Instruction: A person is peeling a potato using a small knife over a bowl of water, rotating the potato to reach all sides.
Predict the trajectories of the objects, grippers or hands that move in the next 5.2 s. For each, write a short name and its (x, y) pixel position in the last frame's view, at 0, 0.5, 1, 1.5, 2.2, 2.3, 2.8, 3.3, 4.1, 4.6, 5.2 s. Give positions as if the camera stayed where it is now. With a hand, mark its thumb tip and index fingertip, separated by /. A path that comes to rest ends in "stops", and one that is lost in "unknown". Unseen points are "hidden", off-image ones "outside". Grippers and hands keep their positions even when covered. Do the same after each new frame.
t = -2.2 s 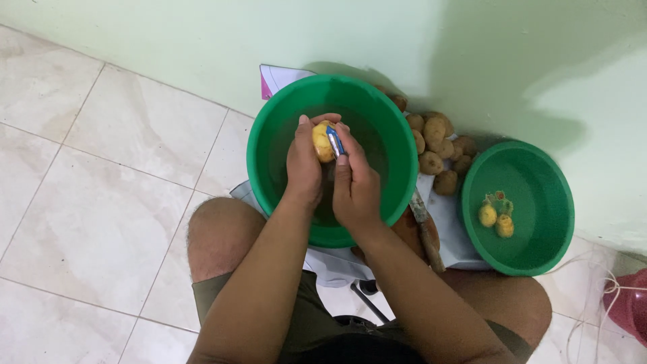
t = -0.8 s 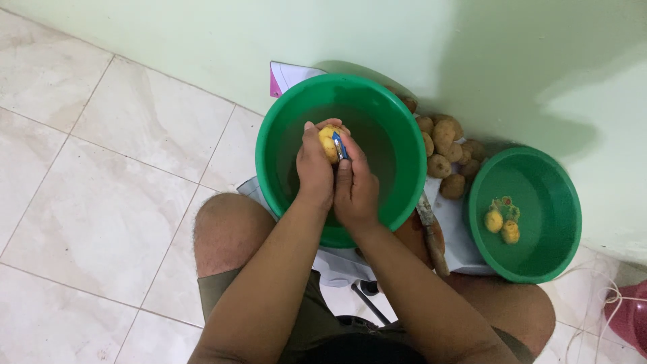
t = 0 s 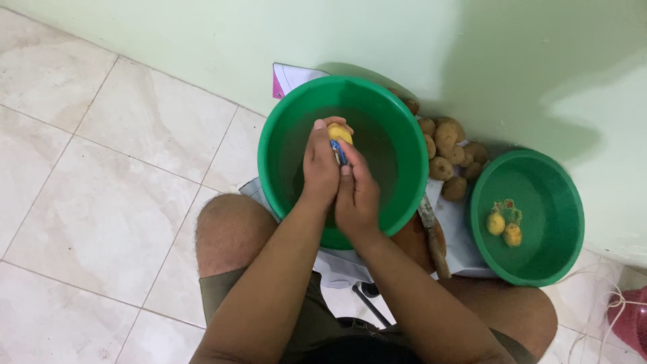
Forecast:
small blue peeler: (339, 153) (354, 145) (348, 148) (346, 148) (345, 149) (346, 149) (351, 146) (348, 146) stops
left hand: (317, 126)/(346, 125) (315, 125)/(345, 121) (312, 126)/(342, 124) (310, 128)/(339, 124) (314, 124)/(344, 120) (311, 125)/(340, 121) (320, 119)/(348, 122) (313, 123)/(341, 124) (314, 117)/(340, 125) (319, 119)/(337, 120) (308, 116)/(334, 118)
right hand: (348, 167)/(342, 142) (364, 161)/(360, 133) (356, 165)/(354, 137) (354, 165)/(351, 138) (354, 167)/(350, 139) (354, 166)/(351, 138) (359, 163)/(356, 135) (357, 161)/(355, 132) (359, 162)/(356, 136) (359, 164)/(356, 137) (357, 168)/(353, 139)

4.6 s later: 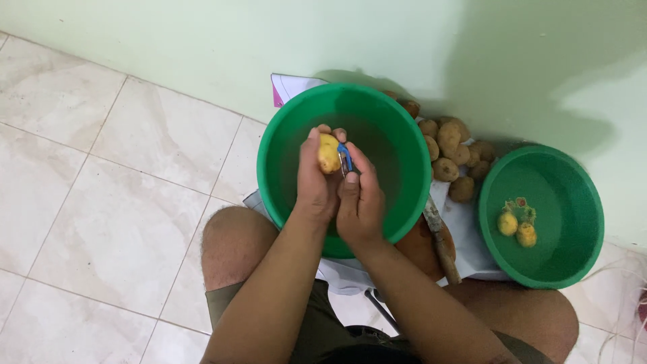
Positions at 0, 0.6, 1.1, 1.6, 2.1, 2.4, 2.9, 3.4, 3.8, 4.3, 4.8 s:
left hand: (312, 131)/(331, 130) (301, 129)/(328, 129) (304, 131)/(332, 130) (287, 133)/(325, 137) (315, 133)/(335, 135) (315, 132)/(332, 131) (311, 136)/(331, 136) (310, 138)/(328, 136) (310, 139)/(330, 137) (305, 141)/(332, 141) (313, 138)/(333, 138)

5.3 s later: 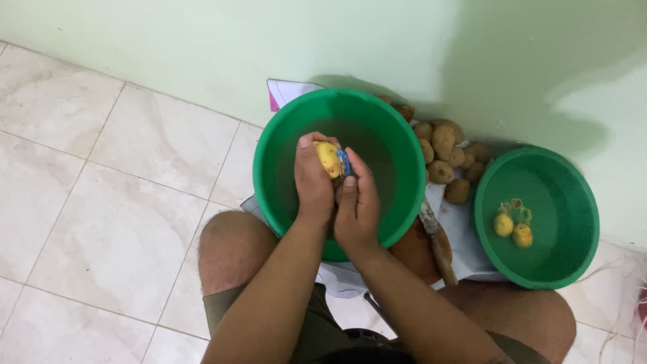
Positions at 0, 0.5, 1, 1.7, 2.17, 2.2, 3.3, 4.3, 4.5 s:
small blue peeler: (344, 163) (346, 164) (340, 165) (339, 166) (343, 166) (344, 165) (355, 157) (328, 181) (347, 172)
left hand: (304, 140)/(328, 142) (307, 143)/(330, 145) (302, 147)/(325, 148) (306, 144)/(335, 150) (306, 145)/(325, 146) (306, 145)/(325, 147) (314, 137)/(350, 136) (300, 136)/(345, 144) (290, 138)/(336, 140)
right hand: (353, 180)/(348, 152) (356, 180)/(351, 153) (349, 181)/(346, 155) (346, 182)/(342, 154) (352, 180)/(348, 154) (353, 180)/(349, 154) (369, 173)/(365, 141) (340, 194)/(330, 169) (357, 187)/(350, 158)

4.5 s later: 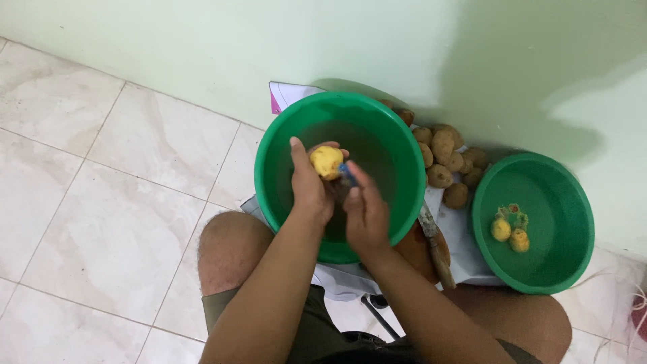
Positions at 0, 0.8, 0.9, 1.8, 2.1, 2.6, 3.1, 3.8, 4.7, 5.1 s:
small blue peeler: (348, 175) (349, 163) (347, 162) (337, 171) (338, 172) (344, 173) (346, 167) (348, 166) (343, 169) (336, 171)
left hand: (292, 140)/(337, 143) (329, 142)/(349, 145) (328, 142)/(347, 146) (318, 152)/(333, 153) (318, 150)/(335, 152) (315, 147)/(337, 148) (313, 148)/(339, 149) (318, 150)/(342, 150) (317, 155)/(336, 154) (320, 150)/(343, 151)
right hand: (357, 190)/(351, 161) (361, 177)/(354, 147) (358, 179)/(351, 150) (348, 186)/(339, 160) (350, 188)/(341, 163) (353, 189)/(347, 162) (354, 183)/(348, 156) (358, 180)/(354, 148) (351, 186)/(345, 160) (346, 188)/(338, 162)

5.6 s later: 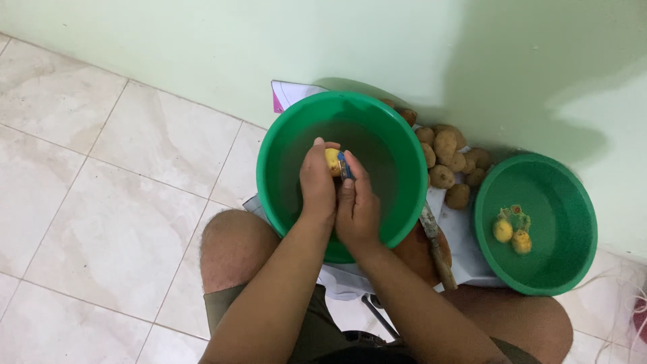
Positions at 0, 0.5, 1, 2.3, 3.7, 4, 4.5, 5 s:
peeled yellow potato: (333, 162) (355, 161) (343, 157) (341, 163) (342, 168) (344, 163) stops
small blue peeler: (345, 166) (370, 150) (355, 160) (354, 161) (354, 170) (358, 166) stops
left hand: (321, 141)/(343, 149) (349, 146)/(358, 164) (336, 147)/(359, 146) (331, 155)/(351, 154) (328, 156)/(357, 160) (330, 155)/(353, 150) stops
right hand: (351, 184)/(348, 156) (381, 163)/(377, 131) (363, 177)/(360, 148) (362, 180)/(358, 152) (364, 187)/(359, 159) (365, 187)/(362, 156) stops

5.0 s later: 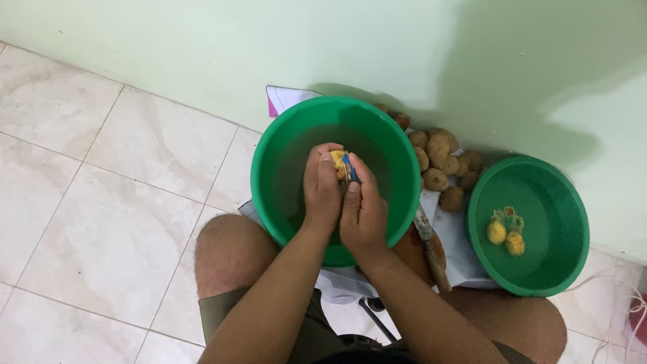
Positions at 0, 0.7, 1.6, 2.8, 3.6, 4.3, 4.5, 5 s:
left hand: (324, 156)/(344, 150) (321, 154)/(345, 155) (322, 149)/(342, 158) (310, 150)/(336, 158) (310, 152)/(334, 155) (317, 145)/(339, 157) (324, 145)/(349, 147) (325, 147)/(345, 151)
right hand: (357, 185)/(352, 156) (356, 186)/(350, 158) (359, 177)/(351, 146) (362, 182)/(355, 152) (349, 186)/(344, 158) (363, 181)/(358, 153) (363, 173)/(359, 142) (350, 179)/(342, 152)

